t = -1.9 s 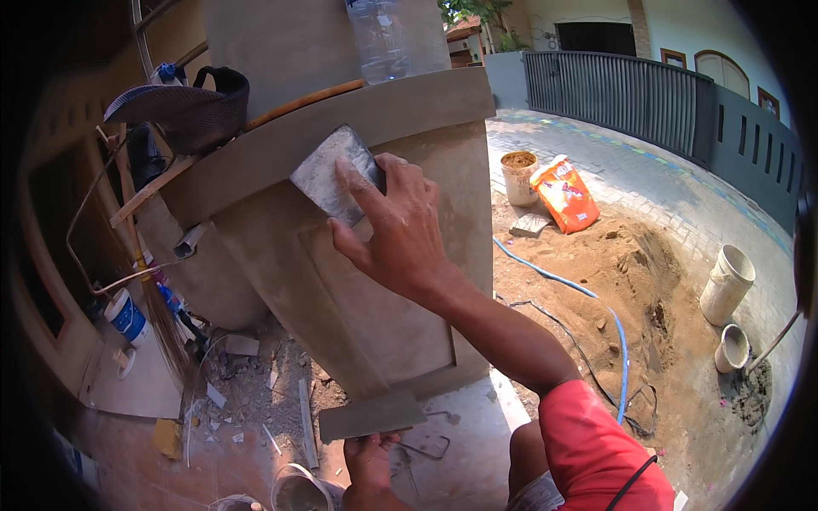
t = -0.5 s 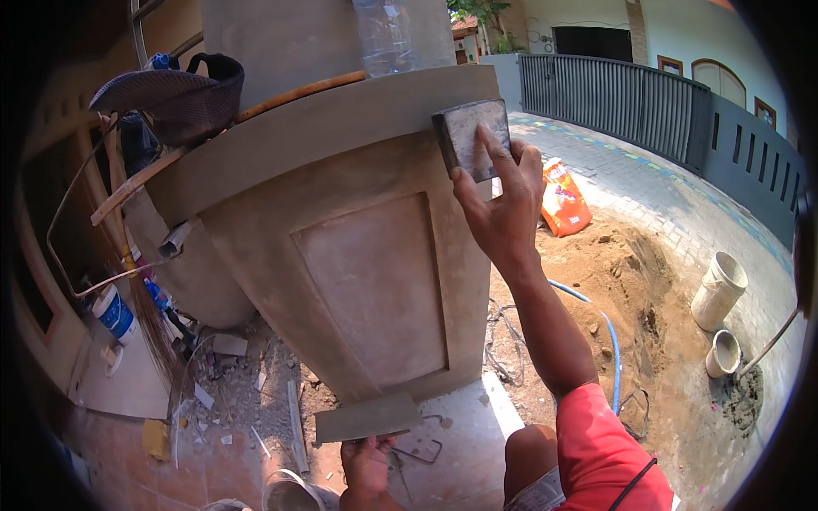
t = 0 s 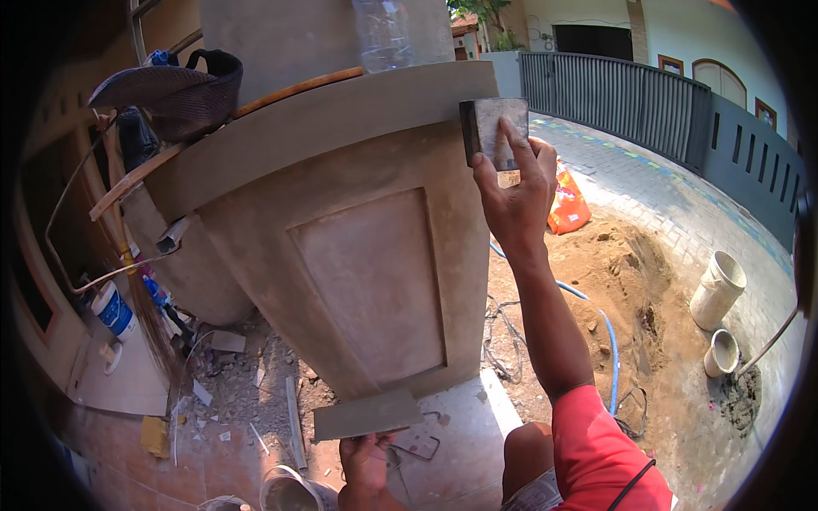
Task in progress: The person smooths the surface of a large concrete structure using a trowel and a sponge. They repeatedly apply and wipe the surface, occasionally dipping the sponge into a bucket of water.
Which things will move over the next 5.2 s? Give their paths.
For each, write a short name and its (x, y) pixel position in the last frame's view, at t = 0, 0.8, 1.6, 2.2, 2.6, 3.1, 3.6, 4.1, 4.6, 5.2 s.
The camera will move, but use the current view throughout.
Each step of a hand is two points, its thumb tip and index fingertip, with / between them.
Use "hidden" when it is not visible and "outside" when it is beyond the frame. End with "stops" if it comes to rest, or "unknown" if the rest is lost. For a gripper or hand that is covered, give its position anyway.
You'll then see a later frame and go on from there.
square gray sponge block: (495, 133) (497, 135) (524, 98) (444, 130) (416, 147) (529, 92) (408, 205) (359, 340) (285, 495) (292, 500)
flat rectangular plastering trowel: (366, 415) (366, 411) (367, 411) (368, 411) (369, 407) (365, 407) (371, 408) (293, 455) (297, 463) (304, 481)
left hand: (370, 432)/(359, 413) (369, 430)/(359, 411) (372, 426)/(364, 411) (371, 428)/(362, 412) (370, 426)/(363, 409) (368, 423)/(360, 409) (375, 423)/(367, 409) (312, 468)/(305, 458) (326, 482)/(296, 467) (315, 503)/(294, 485)
right hand: (479, 162)/(504, 120) (473, 162)/(496, 122) (505, 117)/(528, 86) (449, 156)/(462, 112) (425, 185)/(431, 137) (512, 118)/(536, 84) (421, 256)/(419, 198) (375, 333)/(366, 336) (302, 500)/(291, 491) (301, 501)/(291, 491)

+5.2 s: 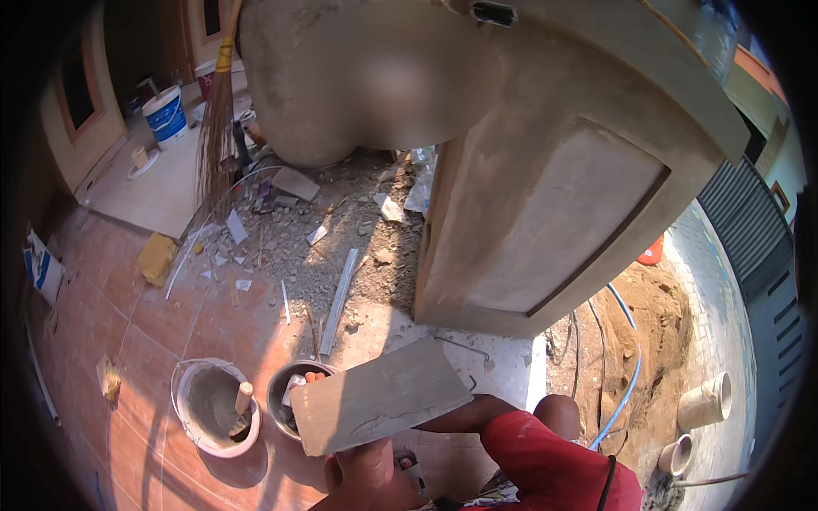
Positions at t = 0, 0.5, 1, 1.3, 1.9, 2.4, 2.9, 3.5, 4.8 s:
square gray sponge block: (295, 388) (465, 369) (622, 364) (737, 231) (741, 170) (745, 170) (748, 174) (750, 170) (702, 124)
flat rectangular plastering trowel: (380, 396) (364, 375) (454, 330) (471, 322) (463, 325) (466, 323) (468, 324) (460, 329) (463, 329)
left hand: (385, 429)/(361, 398) (381, 386)/(361, 362) (459, 348)/(442, 324) (473, 339)/(459, 319) (466, 344)/(453, 321) (467, 343)/(454, 319) (470, 343)/(455, 320) (464, 349)/(450, 324) (460, 349)/(447, 325)
right hand: (306, 393)/(299, 377) (484, 370)/(458, 348) (617, 376)/(630, 362) (721, 247)/(749, 234) (722, 172)/(743, 160) (729, 172)/(749, 165) (733, 178)/(754, 173) (734, 175)/(756, 169) (686, 151)/(723, 126)

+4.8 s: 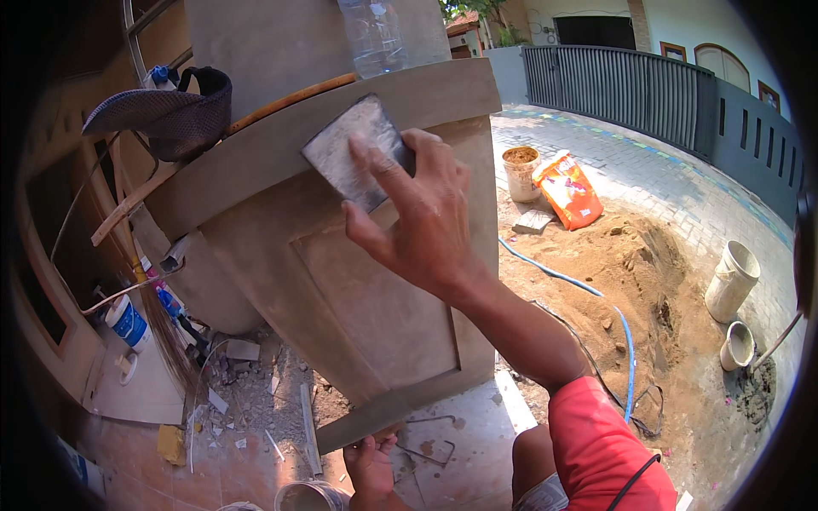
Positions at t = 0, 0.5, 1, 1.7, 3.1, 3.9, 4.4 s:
square gray sponge block: (358, 153) (319, 199) (509, 79) (516, 117) (363, 126) (454, 91) (238, 181)
flat rectangular plastering trowel: (367, 422) (369, 411) (354, 415) (357, 411) (347, 428) (340, 434) (335, 438)
left hand: (367, 438)/(355, 423) (375, 428)/(364, 415) (359, 429)/(351, 418) (365, 425)/(357, 416) (355, 447)/(355, 433) (347, 451)/(346, 434) (341, 456)/(341, 438)
right hand: (372, 190)/(381, 124) (356, 221)/(356, 158) (533, 94)/(518, 68) (522, 126)/(513, 113) (353, 165)/(359, 109) (445, 119)/(469, 75) (269, 214)/(239, 167)

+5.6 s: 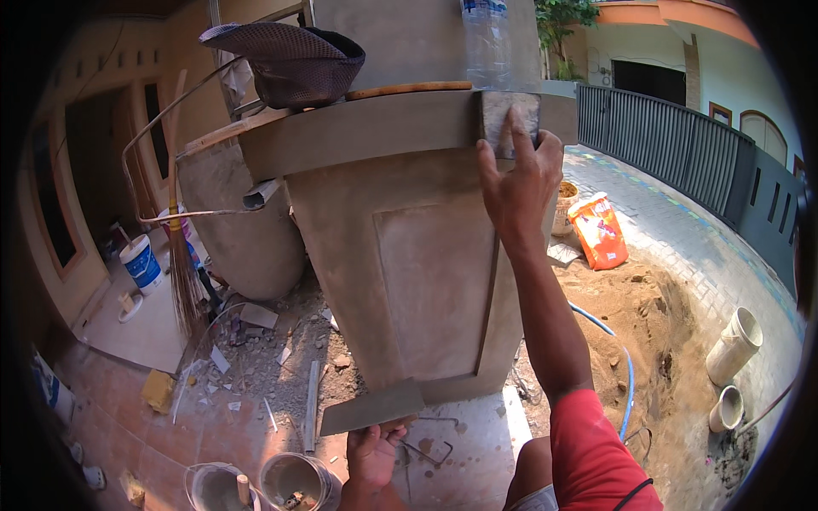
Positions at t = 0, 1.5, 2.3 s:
square gray sponge block: (509, 124) (457, 133) (355, 143)
flat rectangular plastering trowel: (372, 408) (360, 411) (353, 416)
left hand: (372, 428)/(372, 413) (364, 431)/(365, 413) (355, 439)/(354, 419)
right hand: (482, 149)/(510, 112) (443, 163)/(457, 117) (365, 179)/(363, 129)

